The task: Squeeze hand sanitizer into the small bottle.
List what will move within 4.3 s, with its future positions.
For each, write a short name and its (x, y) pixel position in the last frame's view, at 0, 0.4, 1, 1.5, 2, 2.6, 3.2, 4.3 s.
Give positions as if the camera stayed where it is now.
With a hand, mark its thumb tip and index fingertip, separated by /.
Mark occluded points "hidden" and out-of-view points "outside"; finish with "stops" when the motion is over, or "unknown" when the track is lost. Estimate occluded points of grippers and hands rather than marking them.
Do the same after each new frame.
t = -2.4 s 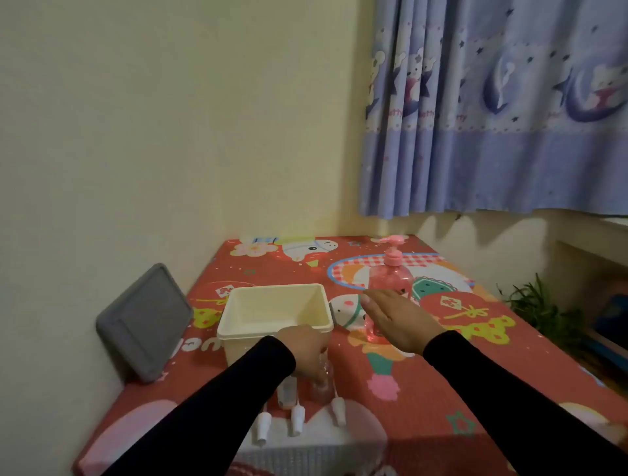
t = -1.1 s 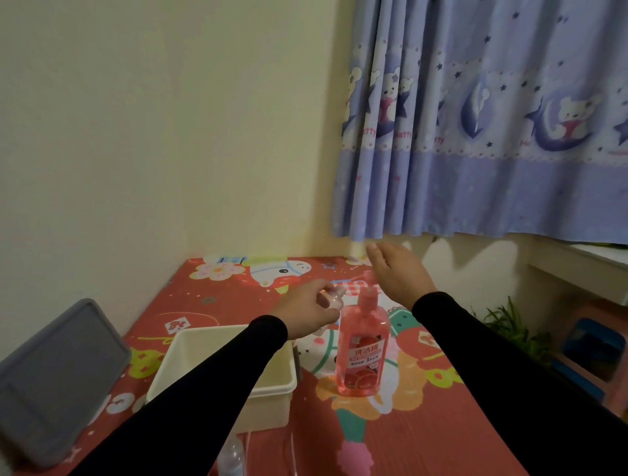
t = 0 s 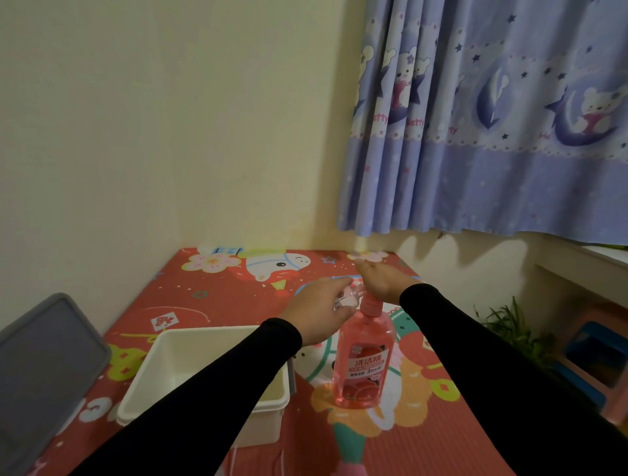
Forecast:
left hand: (355, 301)/(354, 272) (352, 292)/(353, 263) stops
right hand: (359, 257)/(357, 271) (373, 261)/(368, 269) (367, 257)/(362, 277) (371, 261)/(364, 264) (363, 259)/(356, 265) stops

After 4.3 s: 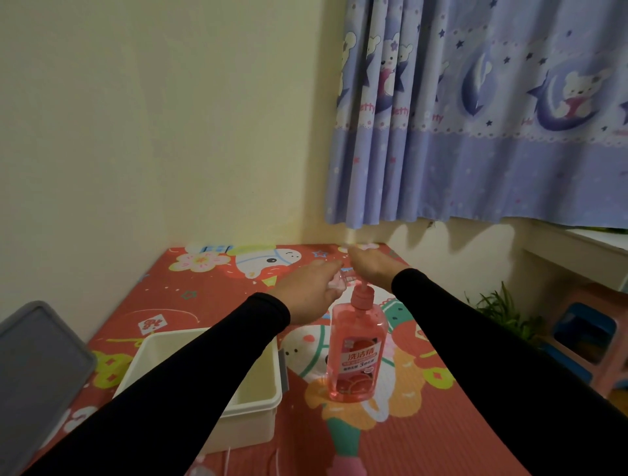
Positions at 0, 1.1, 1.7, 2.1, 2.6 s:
left hand: (344, 281)/(344, 260) (344, 280)/(344, 266) (343, 282)/(341, 273) (343, 283)/(344, 267) (344, 290)/(345, 268)

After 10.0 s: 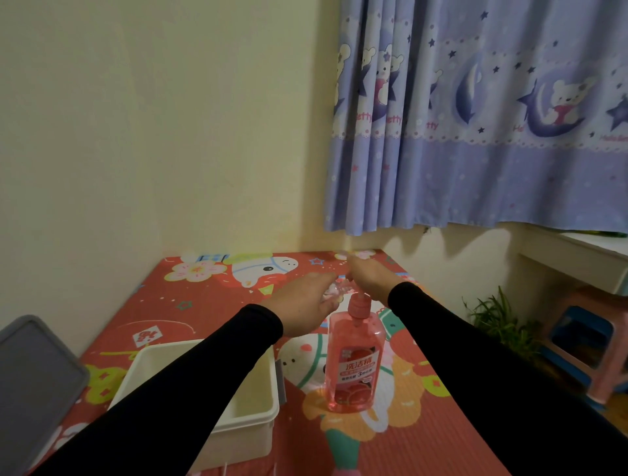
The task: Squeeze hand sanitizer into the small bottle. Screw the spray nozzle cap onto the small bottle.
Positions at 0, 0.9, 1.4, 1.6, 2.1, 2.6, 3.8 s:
small clear plastic bottle: (334, 291) (334, 296) (326, 294) (321, 296) (302, 318) (290, 368) (270, 414)
white spray nozzle cap: hidden hidden hidden hidden outside outside (326, 390)
left hand: (341, 295)/(339, 272) (340, 302)/(338, 280) (338, 298)/(337, 282) (334, 304)/(331, 287) (317, 328)/(313, 308) (307, 380)/(299, 354) (289, 427)/(282, 397)

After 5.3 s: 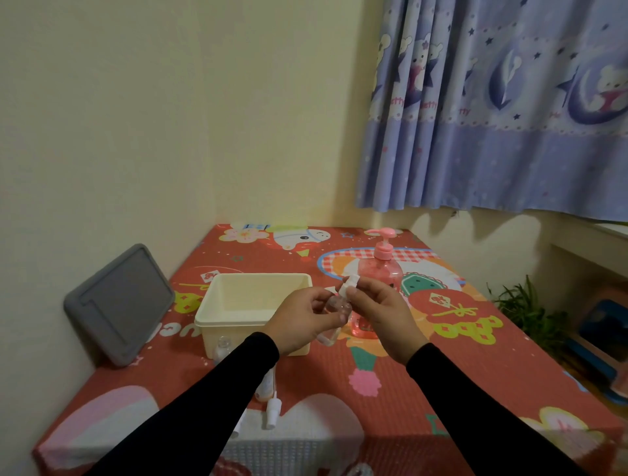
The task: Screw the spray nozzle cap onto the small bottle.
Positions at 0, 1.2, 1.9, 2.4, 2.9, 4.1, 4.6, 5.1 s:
small clear plastic bottle: (333, 320) (332, 317) (331, 316) (330, 316) (329, 314) (333, 310) (328, 343) (314, 361)
white spray nozzle cap: (348, 287) (347, 285) (347, 280) (346, 279) (345, 279) (345, 284) (332, 322) (314, 341)
left hand: (345, 317)/(344, 305) (344, 311)/(344, 299) (347, 307)/(343, 299) (346, 305)/(340, 300) (343, 307)/(338, 302) (348, 307)/(336, 307) (337, 341)/(333, 326) (320, 356)/(314, 349)
right hand: (349, 290)/(340, 288) (346, 281)/(334, 282) (346, 283)/(333, 282) (337, 279)/(332, 288) (334, 281)/(329, 281) (337, 285)/(340, 306) (339, 318)/(334, 312) (348, 345)/(349, 324)

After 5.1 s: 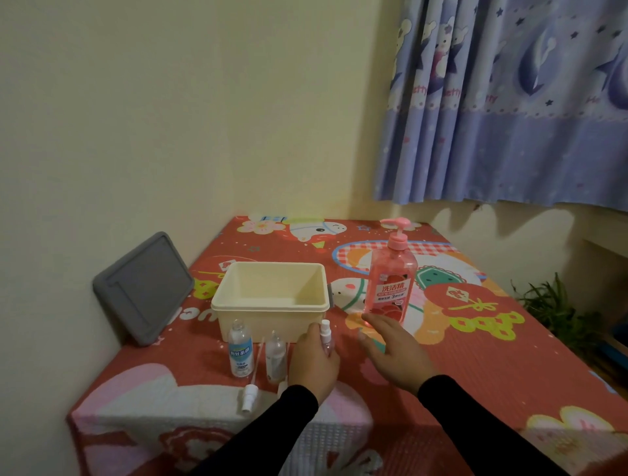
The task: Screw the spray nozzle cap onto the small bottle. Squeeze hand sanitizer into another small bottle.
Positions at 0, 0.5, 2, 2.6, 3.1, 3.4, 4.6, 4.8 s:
small clear bottle with white label: (276, 358) hidden (358, 215) (373, 201) (374, 211) (374, 204) (375, 208) (375, 213)
left hand: (330, 343)/(325, 336) (311, 321)/(296, 292) (358, 240)/(353, 230) (373, 224)/(379, 208) (374, 234)/(378, 217) (376, 228)/(381, 212) (375, 231)/(379, 216) (374, 235)/(377, 220)
right hand: (359, 333)/(361, 313) (355, 334)/(357, 313) (398, 187)/(396, 204) (392, 198)/(389, 217) (384, 218)/(383, 227) (384, 205)/(383, 215) (384, 203)/(382, 209) (387, 213)/(384, 213)

